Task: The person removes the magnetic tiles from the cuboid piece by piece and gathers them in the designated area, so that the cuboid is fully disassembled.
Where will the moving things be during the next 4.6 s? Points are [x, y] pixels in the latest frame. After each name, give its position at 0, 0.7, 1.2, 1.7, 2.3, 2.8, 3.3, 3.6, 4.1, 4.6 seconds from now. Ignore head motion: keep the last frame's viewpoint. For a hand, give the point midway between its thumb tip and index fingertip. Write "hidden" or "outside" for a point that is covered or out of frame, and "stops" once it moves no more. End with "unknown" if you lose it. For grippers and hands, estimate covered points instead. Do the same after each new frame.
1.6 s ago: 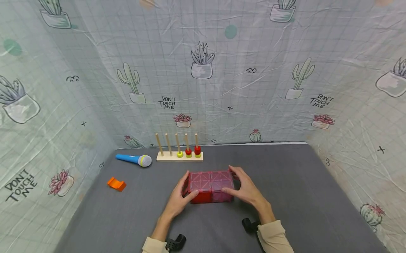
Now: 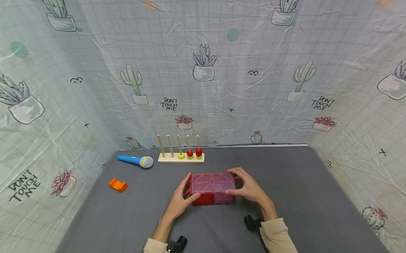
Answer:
translucent pink square magnetic tile: [223, 182] [223, 182] [223, 182] [223, 182] [223, 181] [223, 180] [222, 181] [222, 181] [225, 179] [233, 166]
right hand: [225, 182] [226, 182] [225, 182] [225, 182] [226, 181] [226, 181] [226, 180] [227, 179] [231, 184] [237, 171]

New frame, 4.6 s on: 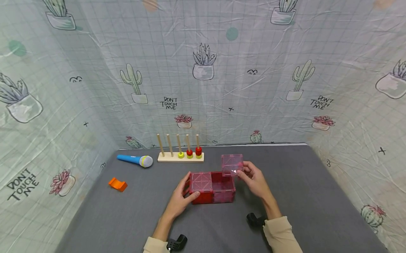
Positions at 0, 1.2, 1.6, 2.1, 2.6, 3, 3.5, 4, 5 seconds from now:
translucent pink square magnetic tile: [232, 165] [246, 152] [245, 151] stops
right hand: [236, 170] [251, 154] [250, 154] [249, 154] [249, 158] [249, 158] [252, 153] [251, 151] [238, 167]

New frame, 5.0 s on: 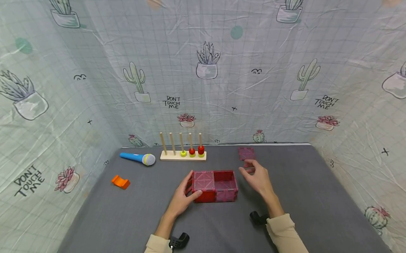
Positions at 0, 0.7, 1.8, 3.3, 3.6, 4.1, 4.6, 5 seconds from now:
right hand: [241, 166] [233, 176] [236, 175] [243, 183] [244, 184] [245, 187] [247, 186] [249, 184]

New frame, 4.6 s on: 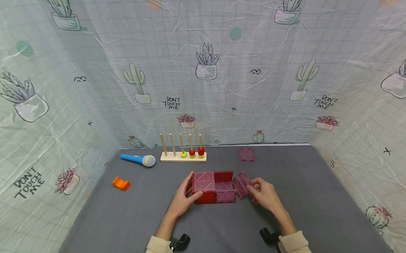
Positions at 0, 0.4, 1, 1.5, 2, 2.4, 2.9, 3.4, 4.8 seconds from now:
translucent pink square magnetic tile: [242, 185] [243, 183] [246, 180] [252, 167] [261, 157] [265, 152] [268, 152] stops
right hand: [248, 187] [249, 184] [252, 181] [259, 170] [268, 160] [272, 155] [274, 155] [275, 158] [273, 151]

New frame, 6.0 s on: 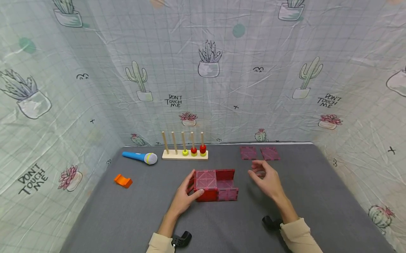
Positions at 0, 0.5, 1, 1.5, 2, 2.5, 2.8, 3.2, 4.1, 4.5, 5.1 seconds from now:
translucent pink square magnetic tile: [228, 195] [228, 195] [228, 195] [227, 195] [227, 195] [228, 194] [228, 194] [230, 192] [241, 186] [248, 180] [265, 167]
right hand: [250, 168] [239, 182] [234, 190] [233, 195] [233, 195] [233, 195] [234, 194] [235, 192] [246, 182] [256, 176] [272, 164]

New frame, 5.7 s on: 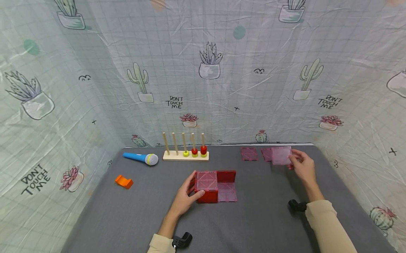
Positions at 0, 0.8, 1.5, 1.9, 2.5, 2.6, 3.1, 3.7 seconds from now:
translucent pink square magnetic tile: [282, 155] [291, 154] stops
right hand: [290, 153] [300, 151] [298, 155] [297, 156] [297, 156] [298, 154] [298, 146] [287, 144]

